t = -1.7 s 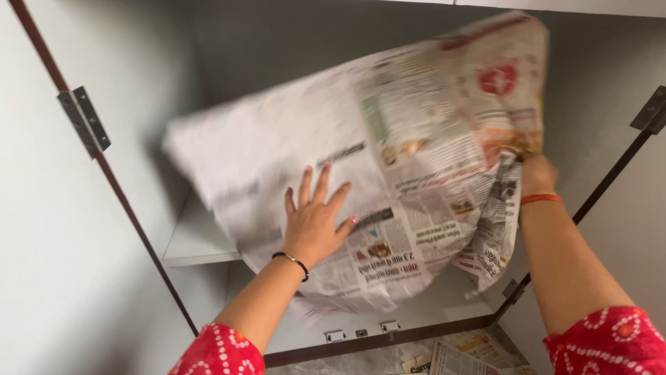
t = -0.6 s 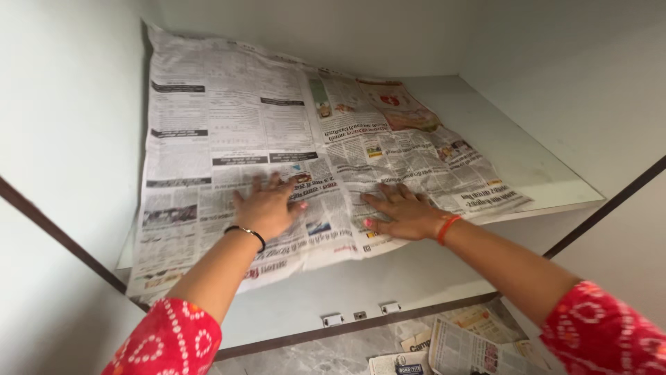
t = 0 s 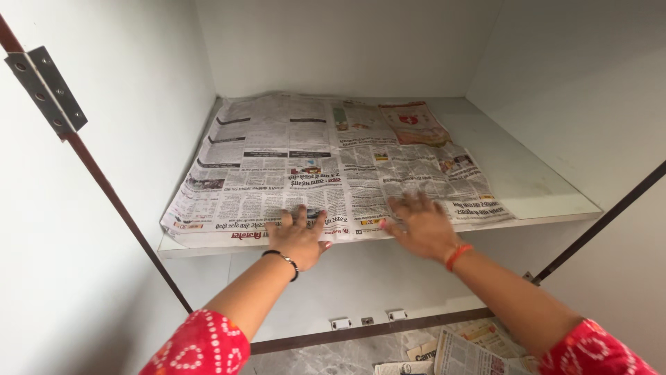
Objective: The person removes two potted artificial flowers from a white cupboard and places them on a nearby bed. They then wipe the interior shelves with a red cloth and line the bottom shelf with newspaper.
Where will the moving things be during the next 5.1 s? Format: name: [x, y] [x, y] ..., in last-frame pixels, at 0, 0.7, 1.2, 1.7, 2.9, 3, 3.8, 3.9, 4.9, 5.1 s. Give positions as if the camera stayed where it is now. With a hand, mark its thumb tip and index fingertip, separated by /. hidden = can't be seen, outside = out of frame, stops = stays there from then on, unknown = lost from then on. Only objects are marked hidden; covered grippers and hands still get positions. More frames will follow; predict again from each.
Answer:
large Hindi newspaper sheet: [331, 165] [321, 140] [327, 134] [321, 139] [334, 146] [332, 146] [325, 144] [324, 148] [325, 139] [325, 139]
left hand: [330, 242]/[324, 211] [335, 219]/[320, 186] [328, 207]/[318, 182] [326, 212]/[314, 180] [330, 200]/[335, 151] [328, 204]/[333, 153] [322, 197]/[317, 158] [321, 200]/[313, 168] [339, 296]/[343, 247] [341, 318]/[343, 289]
right hand: [384, 226]/[391, 198] [376, 209]/[383, 183] [376, 200]/[386, 176] [380, 208]/[393, 175] [365, 158]/[366, 138] [349, 159]/[347, 138] [397, 185]/[399, 163] [437, 195]/[438, 191] outside outside

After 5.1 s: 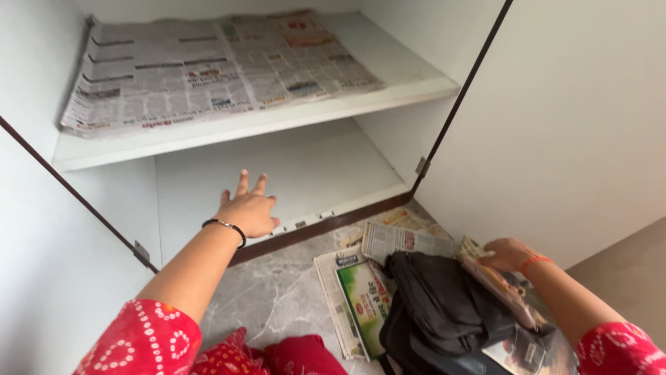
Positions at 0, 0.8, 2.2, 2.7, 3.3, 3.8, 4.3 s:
green and red advertisement flyer: [366, 304] [366, 304] [394, 295] [408, 289] [403, 251] [409, 147] outside
left hand: [276, 223]/[274, 201] [300, 267]/[302, 240] [332, 285]/[328, 281] [336, 281]/[332, 275] [359, 248]/[346, 234] [313, 162]/[293, 135] [318, 70]/[301, 42]
right hand: [478, 261]/[485, 246] [428, 332]/[435, 311] [389, 320]/[381, 321] [405, 303]/[403, 304] [418, 230]/[411, 230] [492, 106]/[490, 107] [508, 64]/[507, 53]

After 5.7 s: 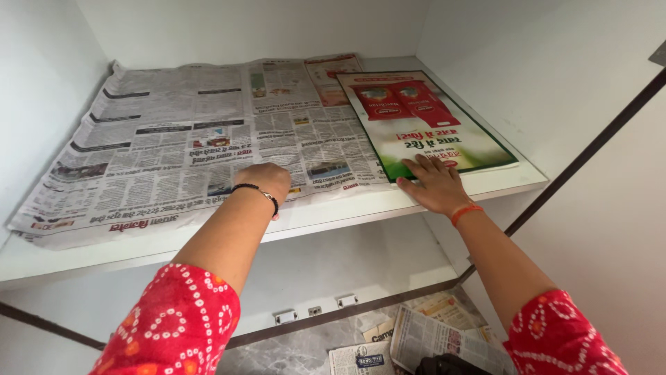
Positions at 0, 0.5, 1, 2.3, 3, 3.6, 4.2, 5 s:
green and red advertisement flyer: [421, 120] [419, 122] [416, 129] [443, 143] stops
left hand: [274, 196]/[269, 202] [270, 212]/[265, 212] [270, 219]/[268, 212] [280, 236]/[284, 189] [280, 248]/[269, 190] [303, 279]/[306, 217] [325, 305]/[332, 248] outside
right hand: [400, 183]/[406, 160] [399, 179]/[405, 160] [396, 180]/[401, 161] [481, 212]/[507, 196] [400, 230]/[412, 179] [585, 369]/[596, 346] outside outside

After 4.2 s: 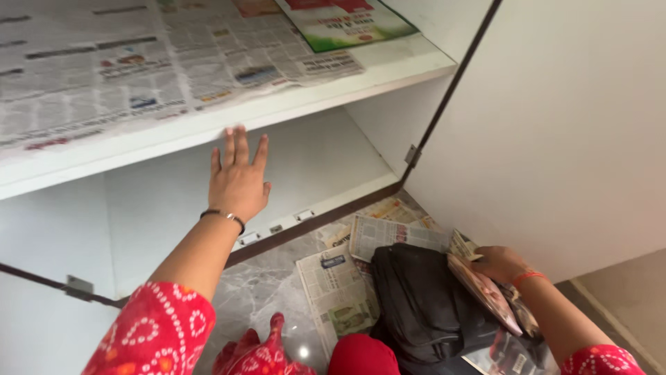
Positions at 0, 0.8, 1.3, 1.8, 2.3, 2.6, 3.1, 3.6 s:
small black bag: [427, 297] [427, 297] [397, 251] [392, 258] [404, 259] [395, 254] [385, 279] [410, 290]
newspaper with blue car advertisement: [505, 356] [505, 356] [505, 356] [505, 356] [505, 356] [505, 356] [475, 324] [487, 318]
left hand: [269, 186]/[264, 138] [319, 265]/[315, 252] [328, 260]/[331, 230] [352, 262]/[354, 229] [377, 271]/[365, 239] [368, 233]/[360, 219] [351, 303]/[355, 261] [382, 272]/[375, 256]
right hand: [472, 267]/[475, 251] [451, 352]/[419, 306] [424, 265]/[426, 255] [411, 217]/[405, 214] [413, 223]/[409, 215] [455, 287]/[458, 285] [466, 332]/[460, 314] [479, 348]/[479, 343]

